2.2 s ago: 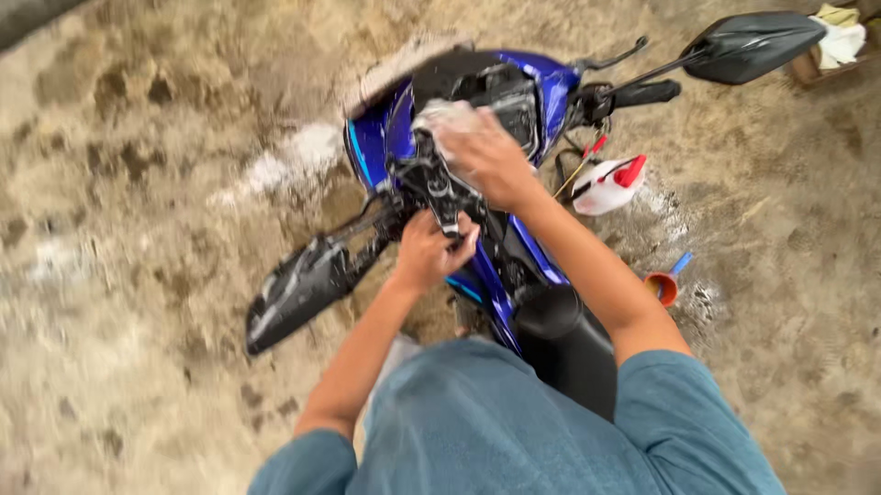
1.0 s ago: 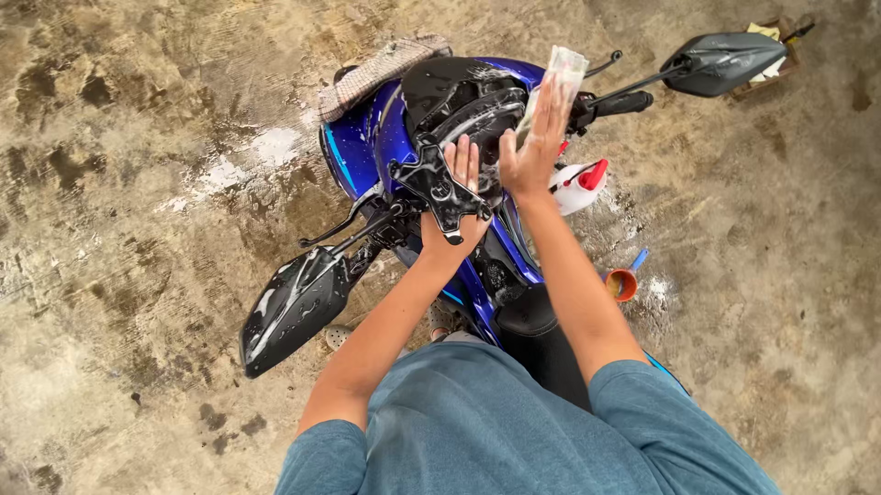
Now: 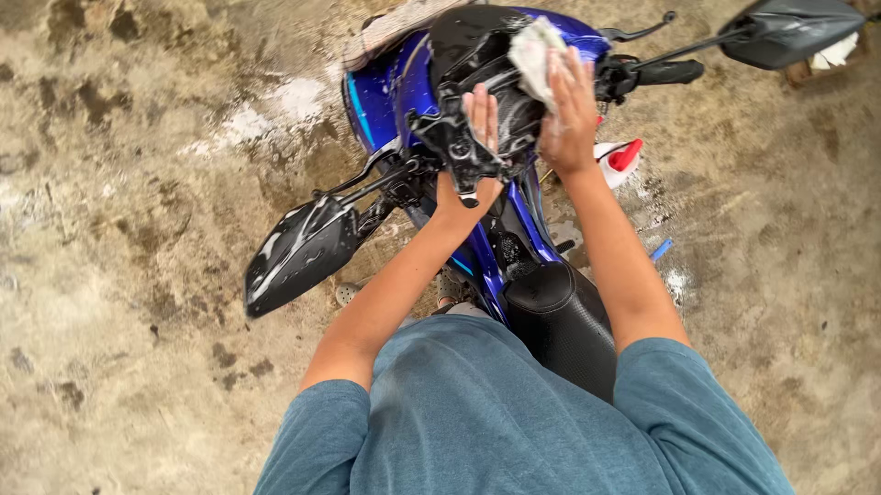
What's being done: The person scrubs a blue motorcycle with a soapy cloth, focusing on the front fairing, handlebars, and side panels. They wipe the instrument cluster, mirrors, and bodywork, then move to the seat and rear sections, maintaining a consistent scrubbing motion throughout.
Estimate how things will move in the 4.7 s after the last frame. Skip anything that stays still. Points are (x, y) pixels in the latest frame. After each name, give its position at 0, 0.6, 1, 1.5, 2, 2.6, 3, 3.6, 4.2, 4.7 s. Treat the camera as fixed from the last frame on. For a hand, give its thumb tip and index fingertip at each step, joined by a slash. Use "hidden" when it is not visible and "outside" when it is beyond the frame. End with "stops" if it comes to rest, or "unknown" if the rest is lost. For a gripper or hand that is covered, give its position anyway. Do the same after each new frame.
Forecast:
white soapy cloth: (540, 60) (551, 85) (503, 71) (480, 94) (445, 184) (569, 159) (547, 111) (596, 36) (595, 54) (532, 191)
left hand: (492, 150)/(487, 101) (460, 211)/(452, 183) (423, 205)/(418, 189) (411, 189)/(380, 161) (424, 223)/(403, 185) (477, 223)/(464, 192) (503, 207)/(495, 167) (509, 193)/(505, 152) (492, 203)/(474, 188) (447, 224)/(460, 195)
right hand: (552, 100)/(549, 62) (535, 123)/(547, 88) (500, 109)/(504, 74) (462, 146)/(471, 111) (461, 192)/(451, 178) (570, 187)/(597, 160) (534, 136)/(550, 108) (579, 62)/(592, 27) (575, 99)/(587, 60) (558, 190)/(541, 173)

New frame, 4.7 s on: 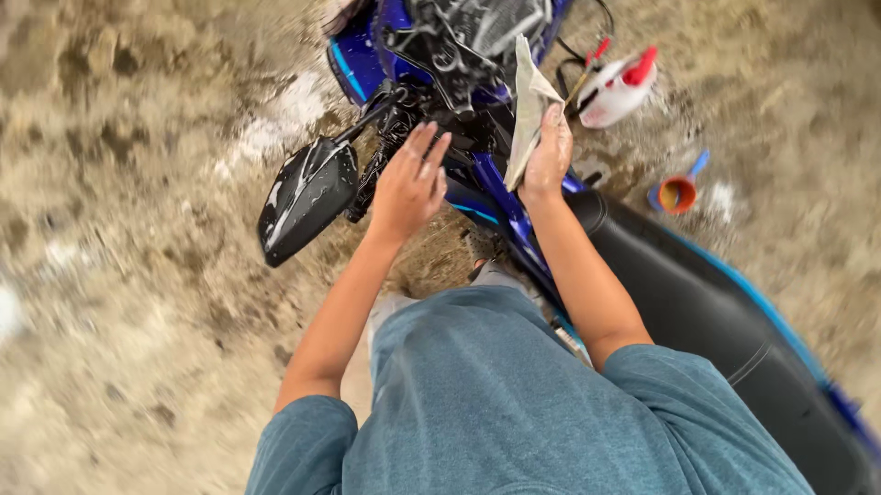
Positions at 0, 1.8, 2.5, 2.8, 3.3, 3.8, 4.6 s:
white soapy cloth: (529, 113) (549, 163) (514, 147) (499, 139) (471, 126) (469, 100) (515, 120)
right hand: (556, 104)/(535, 91) (558, 178)/(570, 154) unknown

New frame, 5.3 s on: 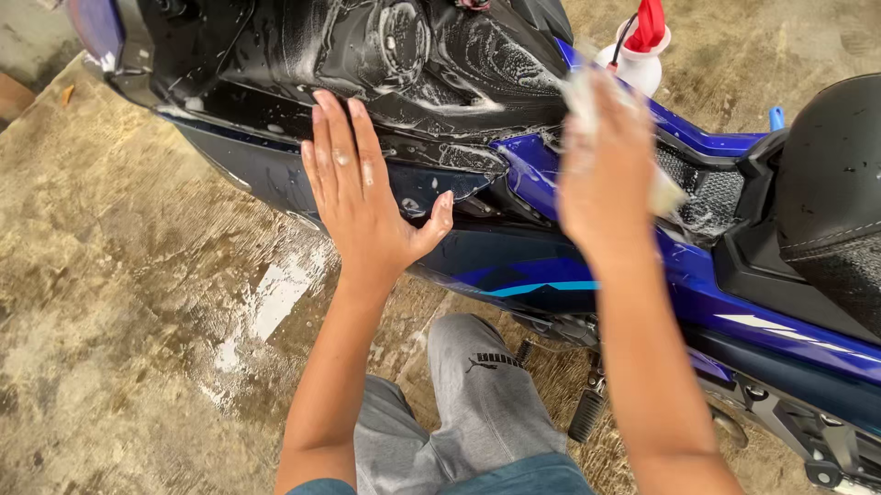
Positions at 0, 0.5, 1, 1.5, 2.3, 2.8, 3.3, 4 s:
white soapy cloth: (613, 131) (602, 191) (573, 228) (623, 196) (497, 232) (372, 236) (430, 147) (467, 227)
left hand: (446, 183)/(355, 108) (446, 195)/(373, 126) (435, 205)/(373, 150) (483, 241)/(433, 191) (488, 257)/(440, 197) (470, 335)/(390, 260) (454, 321)/(354, 255) (454, 244)/(390, 192)
right hand: (580, 119)/(595, 69) (576, 229)/(582, 170) (553, 255)/(566, 203) (585, 227)/(613, 172) (503, 277)/(505, 227) (408, 282)/(384, 242) (418, 205)/(428, 158) (487, 269)/(469, 243)

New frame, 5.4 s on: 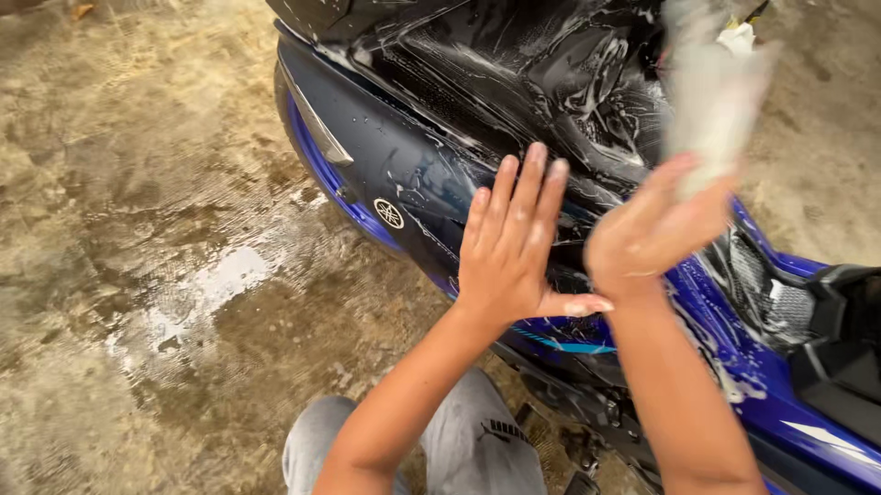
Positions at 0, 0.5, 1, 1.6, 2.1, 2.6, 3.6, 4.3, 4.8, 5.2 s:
white soapy cloth: (716, 103) (511, 115) (544, 50) (578, 149) (584, 188) (603, 196) (660, 305) (697, 282) outside (714, 384)
left hand: (619, 304)/(553, 168) (604, 288)/(544, 204) (587, 265)/(543, 187) (583, 282)/(537, 199) (579, 285)/(572, 230) (592, 314)/(573, 251) (627, 410)/(621, 348) (654, 373)/(643, 298) (625, 345)/(589, 266) (629, 350)/(617, 264)
right hand: (684, 159)/(688, 131) (517, 191)/(483, 140) (517, 118)/(485, 76) (565, 218)/(573, 153) (586, 212)/(596, 187) (592, 237)/(599, 198) (649, 364)/(656, 340) (642, 322)/(669, 283) outside (732, 420)/(770, 397)

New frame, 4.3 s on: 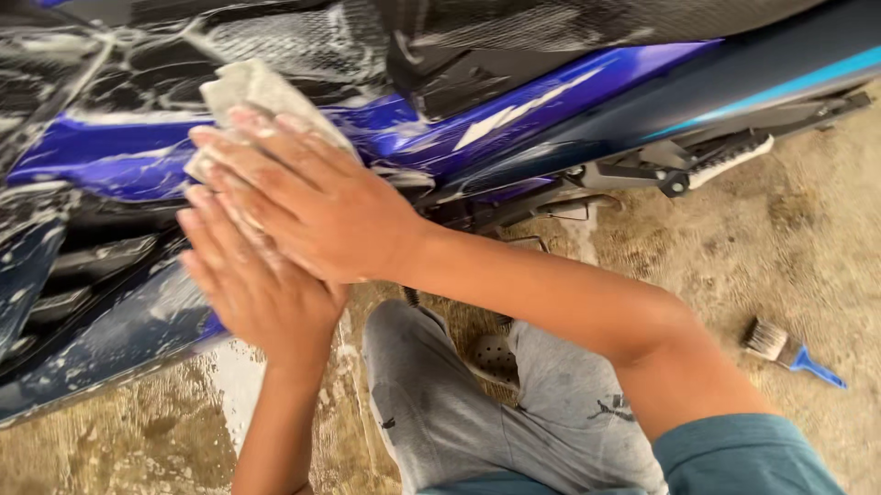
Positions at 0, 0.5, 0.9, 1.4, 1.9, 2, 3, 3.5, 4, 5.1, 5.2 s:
white soapy cloth: (264, 121) (635, 76) (422, 178) (357, 234) (605, 115) (614, 121) (340, 230) (195, 267) (583, 167) (620, 233) (512, 229)
left hand: (344, 240)/(239, 195) (295, 242)/(167, 212) (283, 259)/(151, 204) (311, 250)/(179, 206) (292, 241)/(151, 199) (292, 242)/(151, 203) unknown
right hand: (266, 220)/(224, 164) (640, 67)/outside (472, 187)/(470, 145) (430, 186)/(434, 140) (529, 154)/(585, 113) (540, 162)/(606, 118) (346, 230)/(337, 238) (256, 316)/(222, 285) (585, 211)/(612, 155) (456, 271)/(458, 245) (438, 258)/(436, 242)

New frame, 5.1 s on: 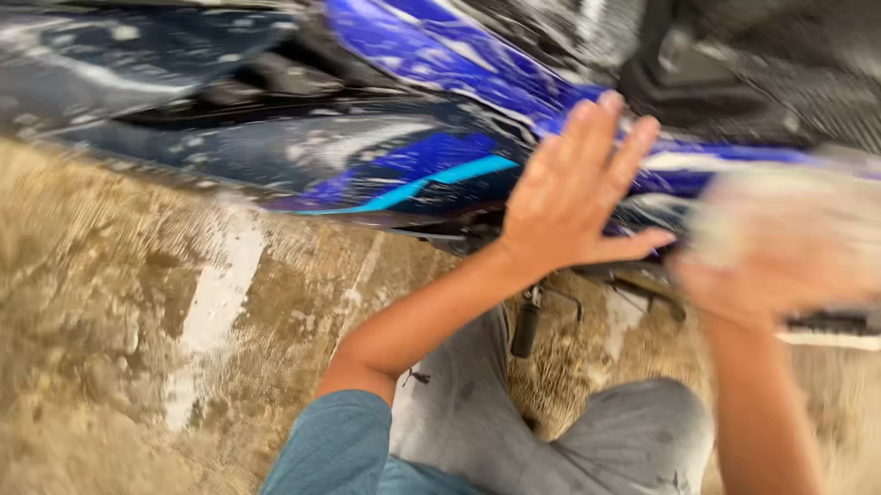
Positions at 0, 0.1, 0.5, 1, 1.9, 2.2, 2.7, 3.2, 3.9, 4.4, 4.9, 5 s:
white soapy cloth: (785, 220) (650, 201) (769, 122) (738, 166) (699, 171) (657, 181) (647, 181) (660, 208) (604, 198) (660, 173) (689, 194) (692, 196)
left hand: (669, 235)/(645, 125) (620, 226)/(603, 121) (579, 176)/(610, 112) (600, 188)/(650, 182) (588, 241)/(636, 193) (598, 227)/(642, 186) (589, 241)/(642, 186) (575, 229)/(607, 203) (602, 222)/(587, 185) (651, 205)/(644, 195) (674, 214)/(653, 194) (674, 206)/(659, 188)
right hand: (575, 229)/(605, 197) (553, 215)/(575, 192) (695, 160)/(753, 109) (666, 178)/(712, 150) (646, 196)/(670, 163) (614, 224)/(639, 191) (612, 219)/(624, 186) (636, 233)/(646, 191) (583, 252)/(618, 219) (659, 213)/(667, 184) (694, 238)/(688, 212) (693, 229)/(690, 201)

